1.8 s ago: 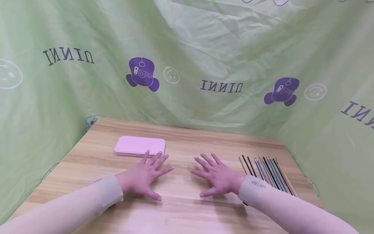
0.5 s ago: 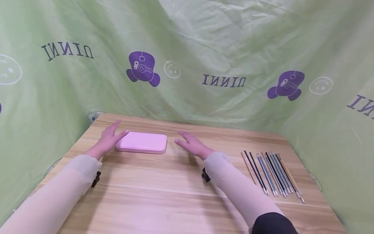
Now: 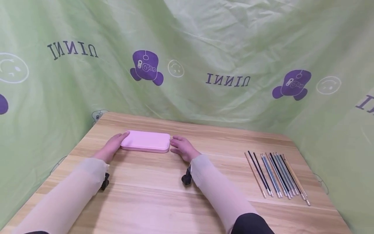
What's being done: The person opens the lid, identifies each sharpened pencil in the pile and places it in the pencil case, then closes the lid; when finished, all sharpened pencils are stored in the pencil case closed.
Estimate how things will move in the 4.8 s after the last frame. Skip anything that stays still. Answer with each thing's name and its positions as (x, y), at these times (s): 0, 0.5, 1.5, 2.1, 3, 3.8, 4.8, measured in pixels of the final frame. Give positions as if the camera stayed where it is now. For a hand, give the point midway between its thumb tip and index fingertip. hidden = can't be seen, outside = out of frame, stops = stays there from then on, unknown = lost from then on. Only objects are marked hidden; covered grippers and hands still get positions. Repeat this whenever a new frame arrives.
pink pencil case: (146, 141) (155, 146) (178, 161) (182, 163) (182, 161) (184, 161) (192, 166)
left hand: (124, 133) (130, 143) (158, 159) (168, 160) (170, 161) (171, 161) (171, 164)
right hand: (171, 140) (177, 147) (203, 162) (192, 166) (192, 162) (193, 161) (194, 159)

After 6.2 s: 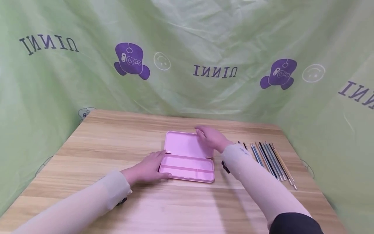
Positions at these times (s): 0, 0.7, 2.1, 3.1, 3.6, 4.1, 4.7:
yellow-orange pencil: (280, 164) (280, 164) (280, 164) (282, 161) (272, 144) (237, 138) (198, 151)
right hand: (196, 129) (235, 131) (285, 157) (283, 159) (270, 141) (237, 137) (198, 153)

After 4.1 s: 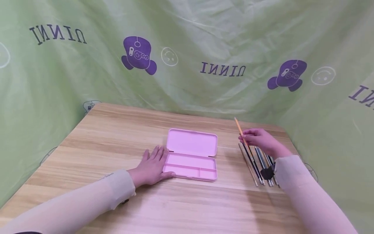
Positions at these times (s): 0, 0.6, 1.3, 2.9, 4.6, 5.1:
yellow-orange pencil: (243, 138) (202, 149) (191, 160) (185, 163) stops
right hand: (242, 137) (202, 151) (189, 162) (251, 145) unknown

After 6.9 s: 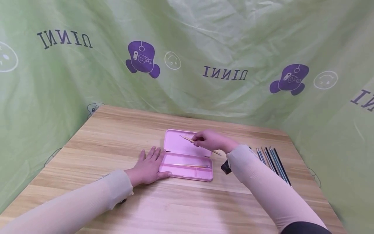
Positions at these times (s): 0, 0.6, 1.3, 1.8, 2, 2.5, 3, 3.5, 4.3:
tan wooden pencil: (200, 145) (190, 153) (185, 156) (188, 160) stops
right hand: (194, 144) (180, 152) (177, 157) (179, 160) (181, 159) (198, 149) (226, 145) (247, 142) (282, 156)

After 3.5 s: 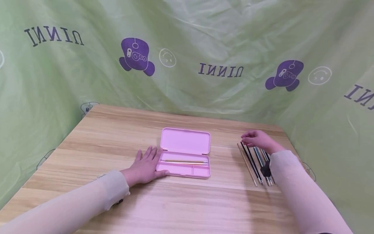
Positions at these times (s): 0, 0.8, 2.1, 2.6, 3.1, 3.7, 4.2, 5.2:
gray-blue pencil: (276, 165) (276, 165) (276, 165) (272, 159) (268, 154) (237, 137) (212, 139) (187, 153)
right hand: (243, 139) (278, 152) (274, 157) unknown

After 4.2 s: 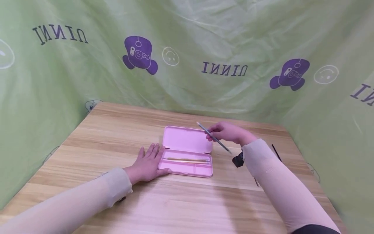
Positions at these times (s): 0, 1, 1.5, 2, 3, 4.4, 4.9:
gray-blue pencil: (214, 138) (189, 152) (187, 155) (186, 159) stops
right hand: (209, 136) (182, 152) (182, 156) (189, 156) (249, 141) (268, 158) unknown

